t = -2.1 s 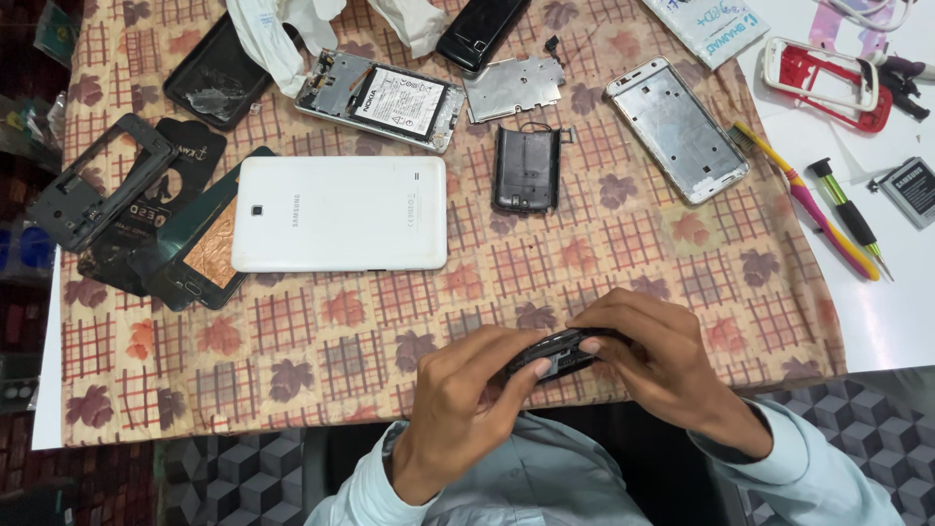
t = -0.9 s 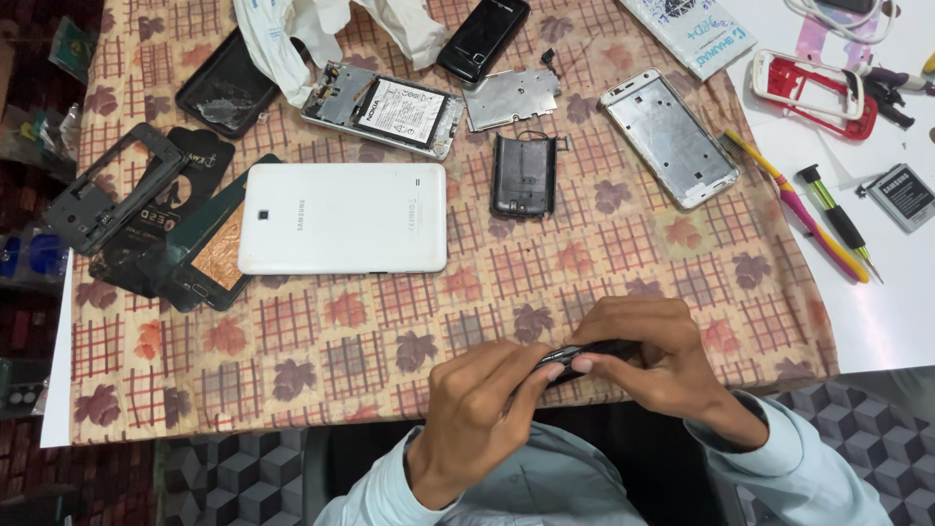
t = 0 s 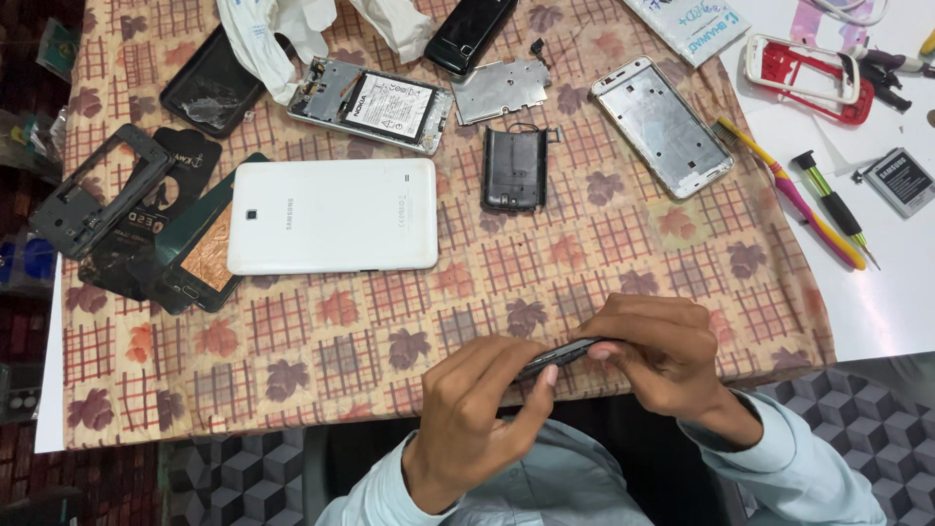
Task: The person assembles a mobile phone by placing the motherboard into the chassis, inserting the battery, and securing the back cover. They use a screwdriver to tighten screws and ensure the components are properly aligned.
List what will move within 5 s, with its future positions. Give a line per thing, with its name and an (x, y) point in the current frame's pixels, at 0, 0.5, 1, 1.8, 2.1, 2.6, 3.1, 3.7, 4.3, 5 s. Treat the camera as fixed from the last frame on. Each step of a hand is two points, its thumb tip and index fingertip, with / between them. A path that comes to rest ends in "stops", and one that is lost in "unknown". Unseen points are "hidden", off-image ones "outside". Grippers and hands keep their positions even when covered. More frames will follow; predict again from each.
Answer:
black phone with open battery bay: (565, 355) (570, 349) (569, 341) (561, 352) (558, 341) (558, 327) (559, 322) (557, 326) (552, 323) (549, 321)
left hand: (549, 372)/(540, 348) (550, 361)/(545, 340) (548, 353)/(543, 334) (554, 377)/(541, 327) (529, 358)/(527, 331) (526, 322)/(519, 305) (520, 309)/(513, 297) (532, 317)/(517, 288) (591, 390)/(578, 338) (600, 389)/(597, 339)
right hand: (586, 343)/(584, 327) (583, 344)/(586, 326) (590, 338)/(579, 321) (588, 339)/(587, 324) (592, 333)/(583, 317) (590, 313)/(583, 293) (587, 298)/(582, 279) (579, 297)/(576, 279) (602, 368)/(588, 299) (611, 295)/(589, 238)

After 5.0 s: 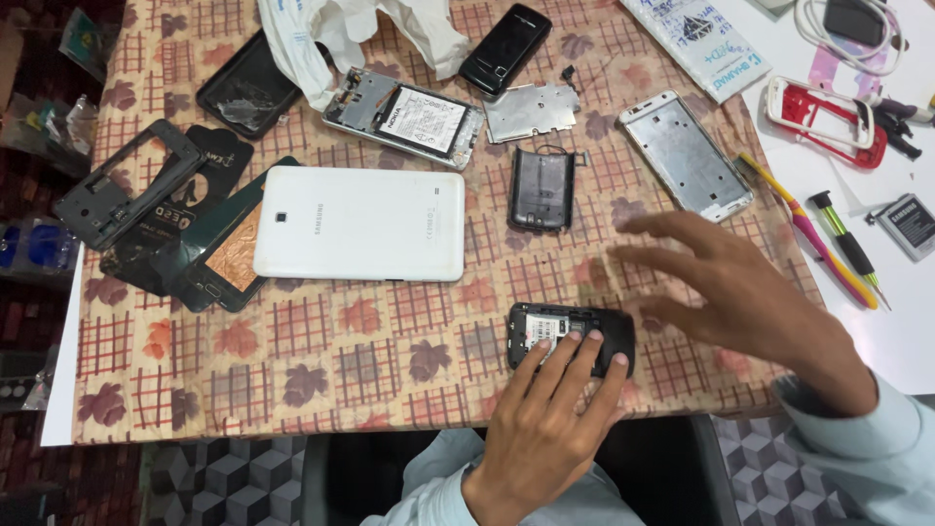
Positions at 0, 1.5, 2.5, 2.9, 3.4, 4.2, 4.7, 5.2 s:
green and black screwdriver: (849, 248) (857, 255) (900, 232) (723, 251) (613, 227) (618, 227) (664, 260) (657, 294)
left hand: (619, 410)/(619, 360) (621, 408)/(619, 360) (618, 416)/(616, 366) (617, 413)/(618, 367) (619, 411)/(619, 361) (622, 413)/(624, 363) (575, 395)/(570, 367) (568, 370)/(572, 344)
right hand: (633, 318)/(614, 261) (828, 262)/(837, 235) (914, 245)/(897, 238) (743, 256)/(771, 224) (624, 222)/(665, 191) (631, 215)/(676, 186) (691, 245)/(737, 206) (692, 268)/(729, 228)

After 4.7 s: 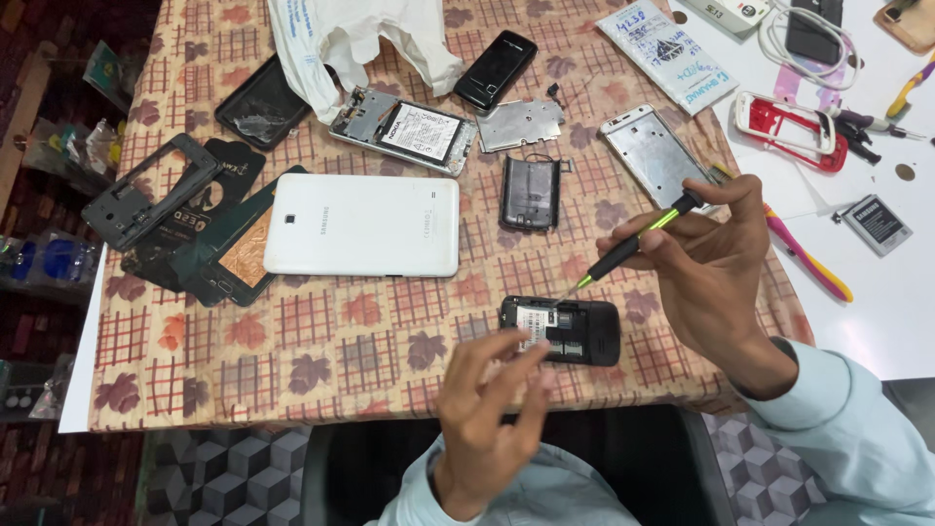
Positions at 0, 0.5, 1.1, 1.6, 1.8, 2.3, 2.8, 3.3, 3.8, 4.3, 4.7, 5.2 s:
green and black screwdriver: (630, 244) (624, 273) (619, 271) (618, 273) (624, 275) (632, 290) (633, 297) (635, 305) (632, 307) (649, 254) (578, 246) (559, 255)
left hand: (554, 373)/(549, 346) (546, 347)/(549, 322) (550, 352)/(546, 331) (543, 346)/(543, 333) (538, 346)/(540, 335) (537, 351)/(539, 338) (538, 351)/(539, 339) (539, 353)/(536, 342) (542, 357)/(537, 340) (621, 407)/(612, 358) (640, 406)/(627, 333) (635, 402)/(621, 340)
right hand: (653, 229)/(691, 193) (654, 249)/(684, 211) (648, 250)/(677, 213) (648, 252)/(677, 216) (656, 254)/(690, 217) (659, 277)/(704, 240) (660, 285)/(707, 260) (620, 320)/(708, 262) (617, 318)/(703, 264) (641, 267)/(718, 208) (579, 259)/(629, 197) (562, 267)/(597, 209)

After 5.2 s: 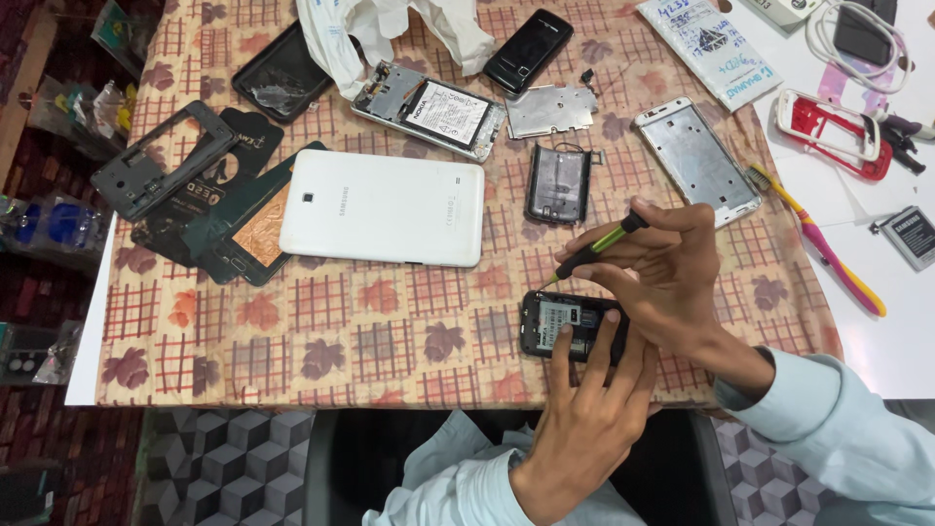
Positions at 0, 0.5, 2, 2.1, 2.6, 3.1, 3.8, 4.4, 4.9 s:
green and black screwdriver: (590, 251) (578, 259) (552, 274) (550, 284) (539, 281) (541, 290) (556, 272) (553, 279) (548, 277)
left hand: (654, 406)/(645, 342) (654, 406)/(644, 350) (642, 400)/(643, 363) (642, 401)/(642, 366) (640, 406)/(642, 369) (644, 407)/(640, 367) (634, 399)/(620, 358) (586, 378)/(592, 346) (602, 379)/(592, 347)
right hand: (591, 264)/(637, 207) (576, 278)/(610, 226) (536, 301)/(569, 249) (541, 303)/(564, 260) (525, 316)/(544, 260) (531, 317)/(551, 267) (548, 290)/(565, 250) (547, 289)/(563, 257) (545, 306)/(553, 258)

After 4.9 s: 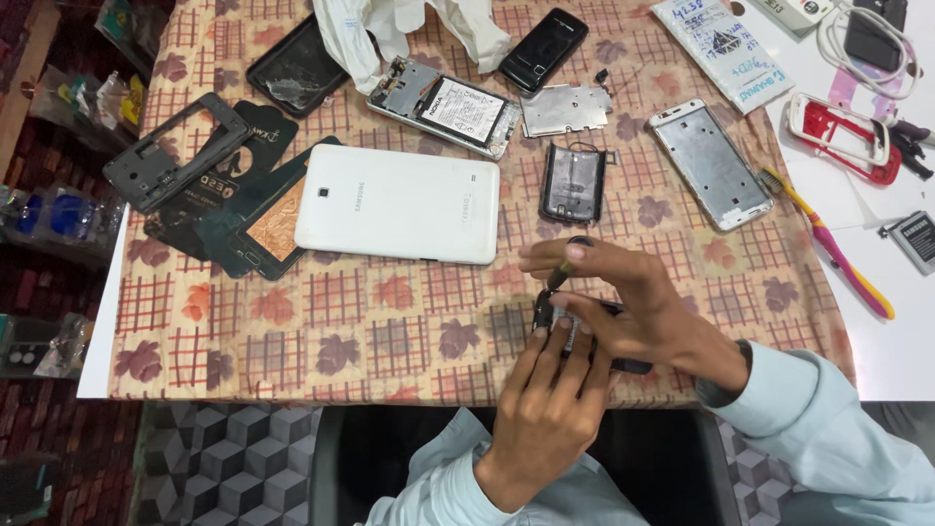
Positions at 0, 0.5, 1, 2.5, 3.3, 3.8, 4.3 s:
green and black screwdriver: (561, 272) (592, 250) (578, 257) (720, 227) (707, 239) stops
left hand: (611, 374)/(601, 341) (605, 377)/(596, 346) (594, 377)/(594, 352) (580, 365)/(566, 299) (573, 359)/(567, 287) (555, 355)/(546, 275) (555, 356)/(549, 287)
right hand: (556, 301)/(567, 252) (583, 266)/(634, 206) (569, 278)/(602, 222) (706, 244)/(706, 198) (635, 379)/(637, 324) (634, 379)/(641, 324) (633, 381)/(634, 332)

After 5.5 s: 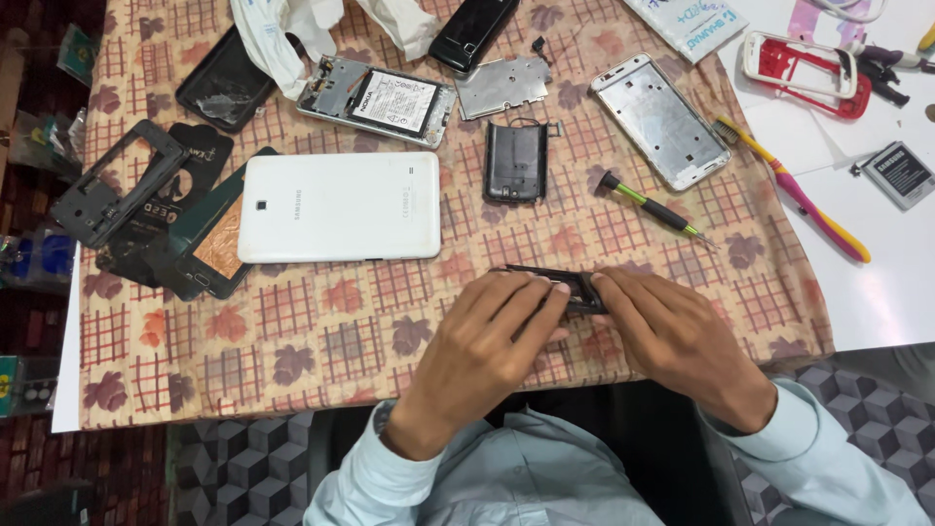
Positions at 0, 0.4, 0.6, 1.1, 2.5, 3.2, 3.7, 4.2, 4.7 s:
black phone with open battery bay: (560, 289) (554, 289) (566, 296) (571, 292) (543, 324) (547, 361) (547, 350) (549, 362) (542, 366)
left hand: (555, 324)/(553, 287) (542, 313)/(550, 288) (538, 308)/(538, 285) (563, 319)/(554, 273) (507, 333)/(528, 311) (535, 377)/(534, 348) (522, 361)/(519, 347) (530, 374)/(531, 352) (530, 379)/(526, 356)
right hand: (609, 309)/(606, 275) (596, 324)/(594, 272) (598, 313)/(585, 275) (579, 294)/(599, 269) (587, 314)/(556, 299) (590, 365)/(558, 326) (593, 367)/(547, 329) (582, 364)/(557, 330) (585, 370)/(558, 331)

